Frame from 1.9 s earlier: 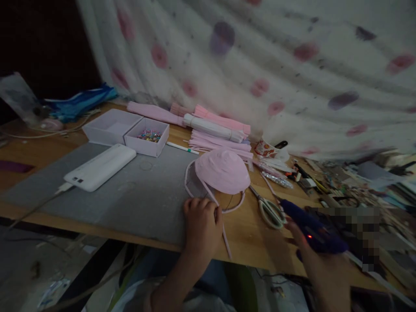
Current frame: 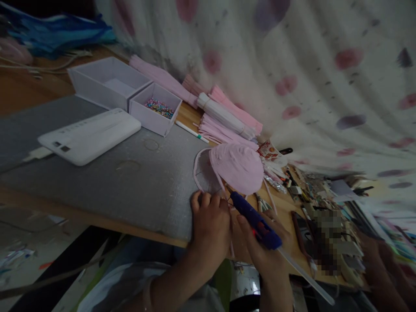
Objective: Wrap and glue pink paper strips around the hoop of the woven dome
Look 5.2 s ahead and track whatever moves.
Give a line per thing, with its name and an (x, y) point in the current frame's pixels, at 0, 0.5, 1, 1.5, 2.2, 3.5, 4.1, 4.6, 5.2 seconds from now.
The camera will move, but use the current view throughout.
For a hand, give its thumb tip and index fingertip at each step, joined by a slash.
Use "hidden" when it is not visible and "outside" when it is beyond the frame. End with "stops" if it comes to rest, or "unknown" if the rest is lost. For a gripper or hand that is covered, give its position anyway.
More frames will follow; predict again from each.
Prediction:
pink woven dome with hoop: (233, 172) (232, 171) (232, 172) (235, 171) (235, 174) (237, 175) (256, 176) (262, 176) (263, 182)
blue hot glue gun: (256, 222) (310, 234) (302, 236) stops
left hand: (226, 207)/(228, 208) (226, 206)/(226, 210) (225, 206)/(224, 208) (231, 204)/(230, 207) (242, 204)/(241, 208) (219, 202)/(218, 202) (238, 204)/(243, 203) (243, 203)/(247, 201) (250, 213)/(260, 212)
right hand: (239, 213)/(249, 231) (295, 223)/(286, 232) (306, 250)/(313, 259) (249, 216)/(240, 204) (238, 221)/(225, 211) (251, 201)/(249, 202) (275, 206)/(268, 205) (280, 207)/(273, 205) (282, 216)/(272, 215)

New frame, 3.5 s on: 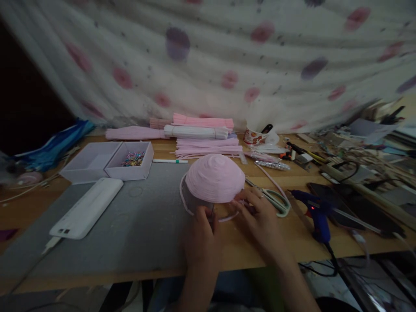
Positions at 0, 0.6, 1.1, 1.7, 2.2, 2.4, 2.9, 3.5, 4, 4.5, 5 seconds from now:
pink woven dome with hoop: (214, 182) (221, 177) (225, 175) (231, 180) (227, 181) (219, 187) (213, 197) stops
left hand: (211, 214)/(211, 214) (214, 212)/(218, 209) (216, 210)/(221, 205) (225, 216)/(233, 211) (217, 216)/(223, 212) (208, 222)/(210, 221) (173, 212)/(181, 201) (169, 214)/(187, 200) (164, 207)/(186, 200) (163, 205)/(187, 200) (174, 193)/(177, 190)
right hand: (234, 200)/(233, 202) (250, 197)/(248, 198) (253, 197)/(250, 197) (263, 204)/(260, 206) (256, 205)/(253, 205) (245, 209)/(240, 209) (240, 218)/(236, 218) (238, 221)/(233, 220) stops

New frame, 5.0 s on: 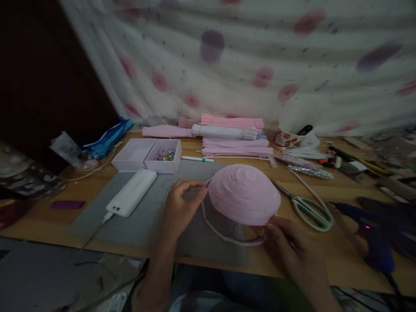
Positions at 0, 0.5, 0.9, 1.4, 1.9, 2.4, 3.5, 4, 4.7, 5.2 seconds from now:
left hand: (204, 189)/(207, 187) (215, 191)/(218, 182) (215, 193)/(219, 182) (218, 190)/(224, 188) (214, 193)/(218, 180) (197, 203)/(217, 201) (190, 198)/(210, 194) (201, 190)/(214, 195) (194, 201)/(215, 195) (229, 245)/(237, 249)

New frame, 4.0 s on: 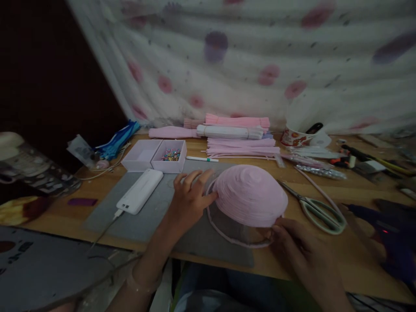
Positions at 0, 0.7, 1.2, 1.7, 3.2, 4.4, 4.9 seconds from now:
pink woven dome with hoop: (249, 199) (250, 200) (247, 196) (238, 196) (234, 195) stops
blue hot glue gun: (392, 235) (392, 235) (392, 235) (392, 235) hidden (302, 270) (358, 252)
left hand: (206, 190)/(218, 196) (199, 201)/(220, 195) (234, 245)/(242, 249) (243, 233)/(251, 233) (248, 237)/(251, 246) stops
right hand: (275, 229)/(270, 227) (276, 230)/(270, 226) (275, 222)/(269, 222) (250, 223)/(247, 226) unknown

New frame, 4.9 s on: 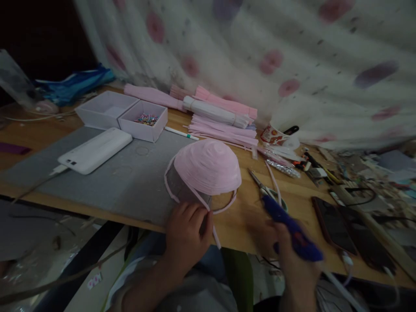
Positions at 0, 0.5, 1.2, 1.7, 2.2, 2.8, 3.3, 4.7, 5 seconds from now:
pink woven dome with hoop: (206, 172) (206, 172) (205, 172) (208, 170) (211, 169) (228, 159) (223, 159) (223, 165) (219, 173)
blue hot glue gun: (291, 230) (306, 221) stops
left hand: (208, 212)/(209, 218) (213, 208)/(214, 211) (213, 209)/(214, 211) (212, 212)/(218, 210) (203, 219)/(211, 218) (207, 204)/(216, 200) (216, 195)/(217, 190) (216, 181)/(214, 183) (213, 186)/(211, 189)
right hand: (275, 219)/(274, 223) (312, 237)/(340, 239) (230, 205)/(224, 206) (240, 196)/(236, 196) (246, 191)/(245, 193) (245, 183)/(240, 185) (238, 183)/(233, 185) (234, 190)/(234, 191) (231, 199)/(230, 200)

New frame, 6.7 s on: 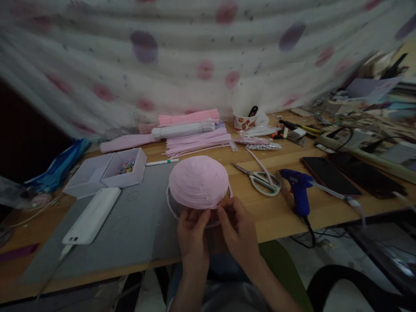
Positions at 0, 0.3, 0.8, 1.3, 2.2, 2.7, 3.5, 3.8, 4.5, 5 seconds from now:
left hand: (211, 208)/(199, 200) (212, 206)/(202, 199) (210, 203)/(208, 198) (210, 207)/(202, 195) (218, 209)/(215, 208) (218, 209)/(218, 207) (213, 211)/(216, 206) (212, 208)/(210, 204) (214, 210)/(216, 211) (217, 213)/(216, 217)
right hand: (219, 207)/(218, 211) (219, 208)/(219, 212) (220, 207)/(219, 212) (218, 207)/(219, 211) (219, 205)/(220, 205) (217, 202)/(219, 201) (213, 191)/(212, 186) (215, 198)/(215, 198) (220, 215)/(216, 215) (290, 191)/(304, 185)

